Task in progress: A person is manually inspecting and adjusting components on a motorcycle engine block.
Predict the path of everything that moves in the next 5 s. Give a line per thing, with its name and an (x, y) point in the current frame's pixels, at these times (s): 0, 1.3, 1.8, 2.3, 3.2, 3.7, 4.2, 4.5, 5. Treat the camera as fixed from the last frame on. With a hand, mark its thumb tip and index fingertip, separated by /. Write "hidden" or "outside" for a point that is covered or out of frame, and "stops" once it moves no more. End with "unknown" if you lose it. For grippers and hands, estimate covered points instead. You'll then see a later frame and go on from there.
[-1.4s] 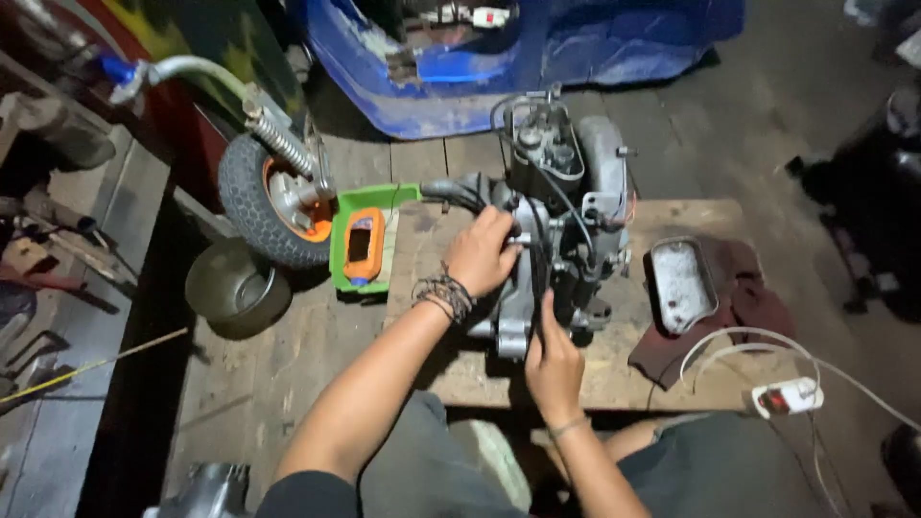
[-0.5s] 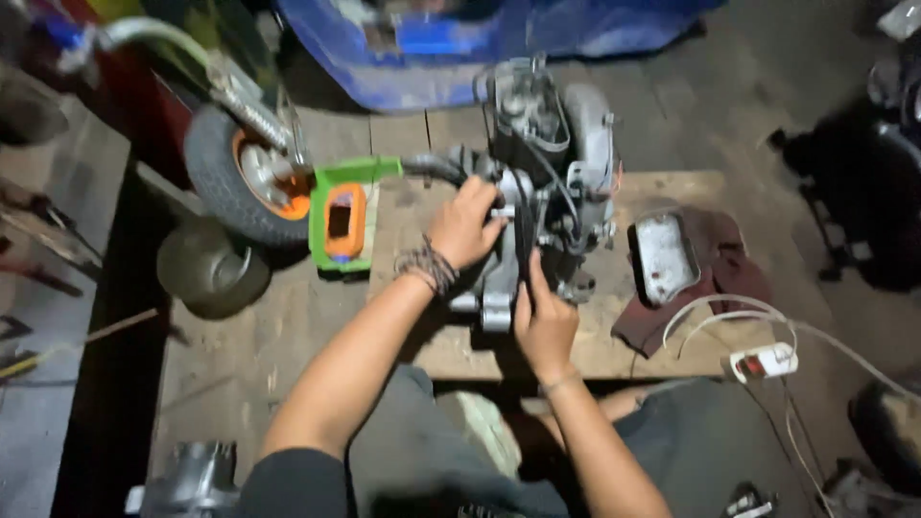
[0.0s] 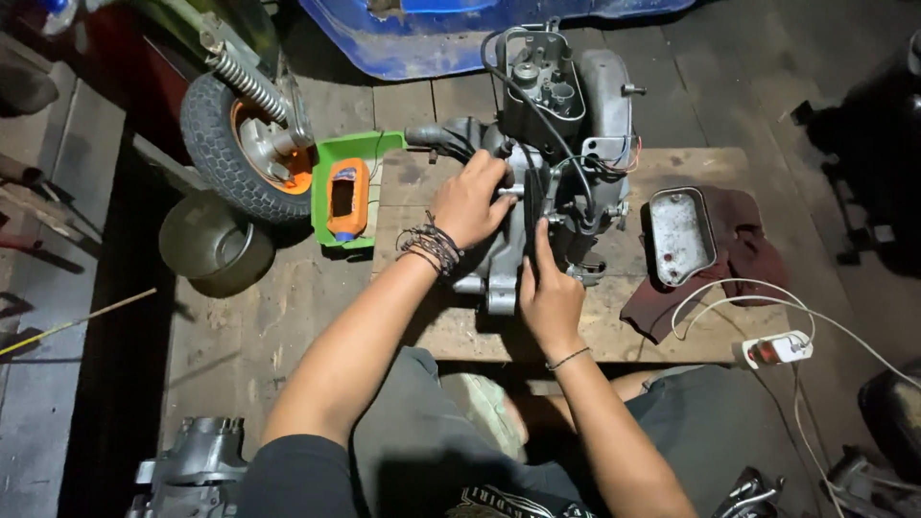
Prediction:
flat dark metal file: (532, 210) (531, 211) (536, 224) (525, 229) (527, 215) (529, 220) stops
right hand: (531, 260)/(540, 216) (528, 263)/(539, 220) (531, 275)/(542, 237) (524, 281)/(531, 244) (525, 267)/(531, 227) (527, 271)/(533, 233) stops

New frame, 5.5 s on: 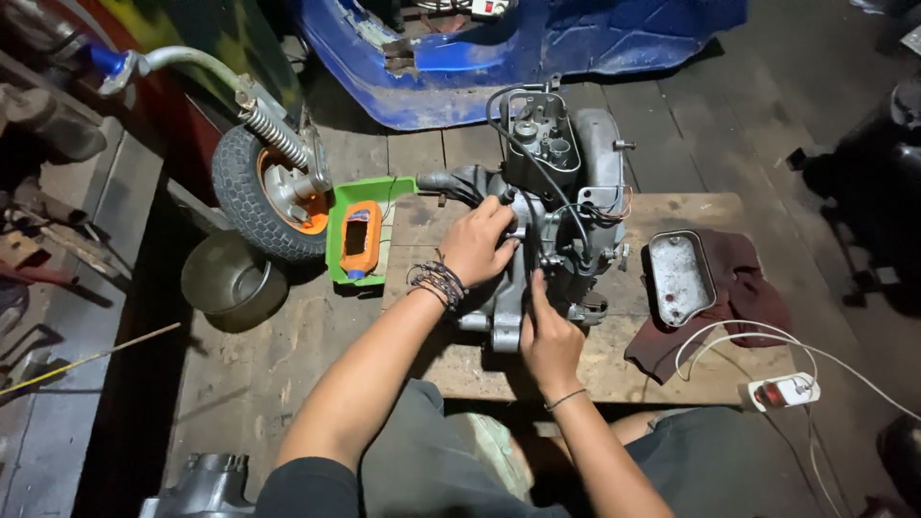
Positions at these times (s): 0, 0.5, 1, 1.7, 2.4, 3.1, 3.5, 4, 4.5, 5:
flat dark metal file: (530, 258) (536, 269) (532, 268) (528, 259) (535, 257) (533, 273) (530, 268) (527, 274) (527, 274) (539, 285)
right hand: (533, 310)/(533, 272) (539, 319)/(542, 283) (534, 314)/(538, 279) (525, 306)/(531, 271) (536, 305)/(543, 267) (535, 322)/(540, 287) (531, 314)/(535, 279) (531, 320)/(533, 284) (534, 320)/(532, 287) (541, 333)/(546, 298)

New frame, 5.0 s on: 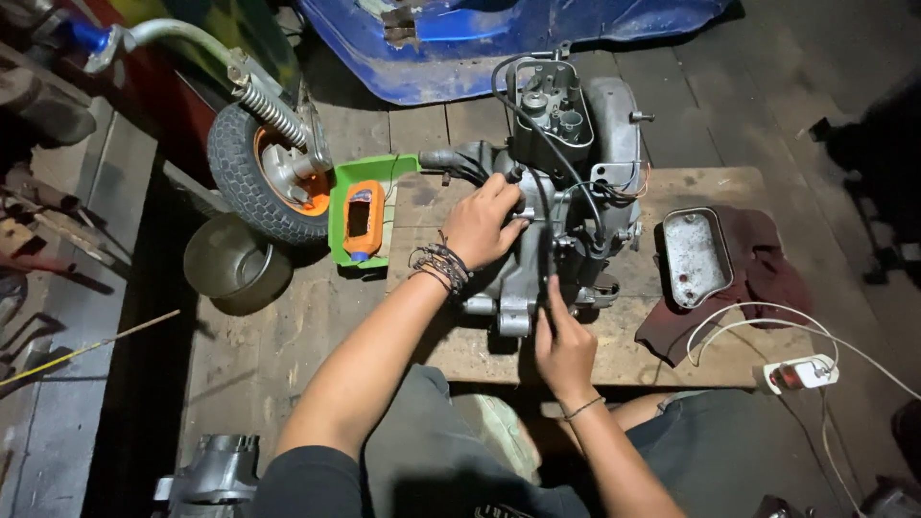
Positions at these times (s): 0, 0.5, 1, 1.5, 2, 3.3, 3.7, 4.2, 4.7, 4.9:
flat dark metal file: (545, 265) (539, 256) (546, 246) (538, 274) (536, 275) (537, 277) (526, 270) (532, 274) (533, 265) (539, 232)
right hand: (547, 314)/(553, 278) (542, 307)/(547, 270) (545, 298)/(554, 261) (535, 312)/(554, 270) (554, 317)/(547, 286) (541, 307)/(539, 276) (538, 321)/(539, 287) (543, 312)/(542, 281) (542, 304)/(543, 272) (541, 280)/(542, 247)

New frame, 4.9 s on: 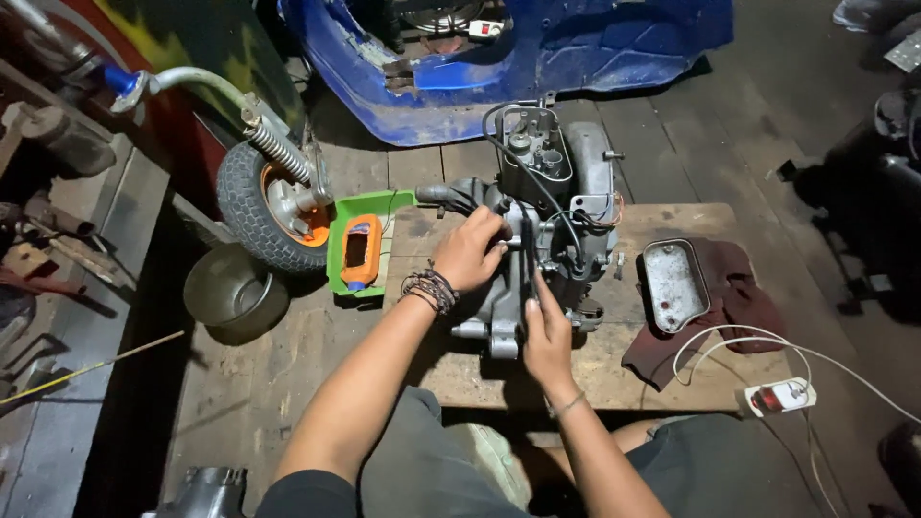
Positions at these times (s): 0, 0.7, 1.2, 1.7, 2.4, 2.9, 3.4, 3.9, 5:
flat dark metal file: (528, 260) (520, 279) (515, 264) (528, 266) (531, 286) (525, 294) stops
right hand: (531, 306)/(532, 275) (527, 315)/(527, 282) (519, 308)/(522, 273) (531, 312)/(529, 285) (542, 325)/(541, 300) (531, 332)/(531, 301) (530, 332)/(530, 302) (527, 328)/(529, 296) (530, 334)/(532, 304)

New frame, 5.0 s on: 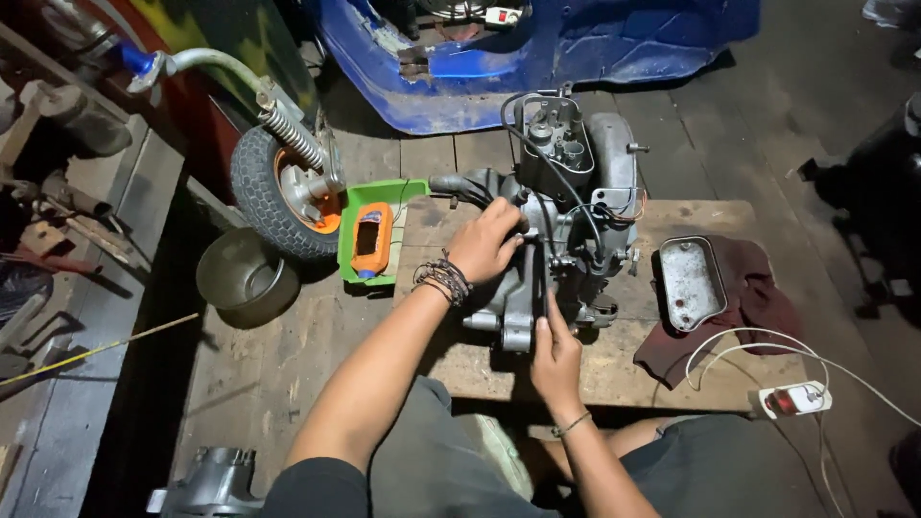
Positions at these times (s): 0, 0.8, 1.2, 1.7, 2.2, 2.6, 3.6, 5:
flat dark metal file: (541, 286) (545, 239) (547, 230) (547, 248) (541, 250) (550, 259) (538, 282) (490, 235)
left hand: (518, 242)/(520, 226) (519, 240)/(521, 219) (517, 237)/(520, 219) (514, 237)/(519, 218) (513, 236)/(518, 219) (514, 238)/(516, 221) (506, 230)/(515, 217) (475, 254)/(473, 233)
right hand: (545, 326)/(548, 296) (543, 281)/(549, 250) (546, 273)/(553, 240) (549, 288)/(555, 258) (544, 294)/(548, 260) (549, 302)/(553, 269) (540, 316)/(545, 285) (588, 207)/(586, 189)

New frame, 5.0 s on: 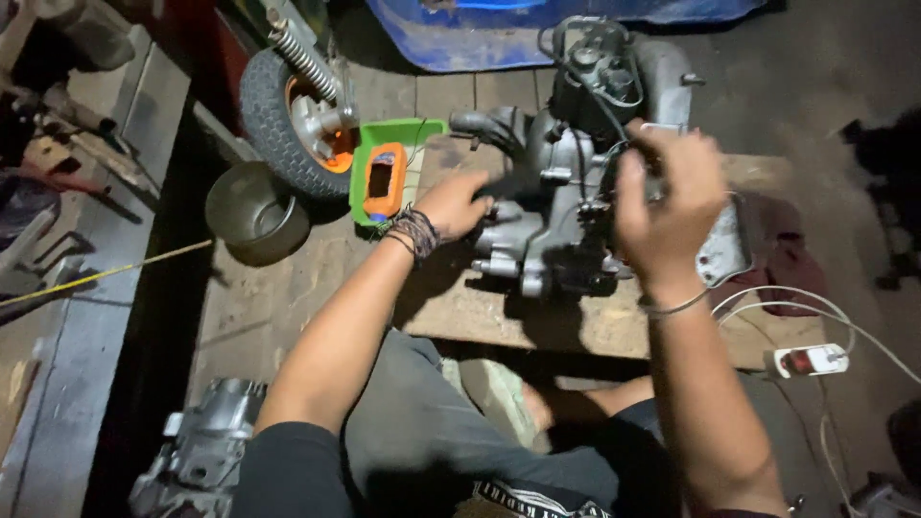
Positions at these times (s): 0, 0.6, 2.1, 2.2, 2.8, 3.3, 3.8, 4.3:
flat dark metal file: (507, 184) (511, 215) (496, 199) (501, 229) (503, 227) (500, 248) (494, 235) (486, 248)
left hand: (490, 204)/(489, 182) (494, 218)/(497, 204) (503, 196)/(488, 190) (509, 207)/(496, 208) (516, 203)/(498, 204) (509, 204)/(499, 212) (507, 200)/(492, 206) (507, 206)/(491, 213)
right hand: (626, 152)/(627, 131) (591, 109)/(601, 84) stops

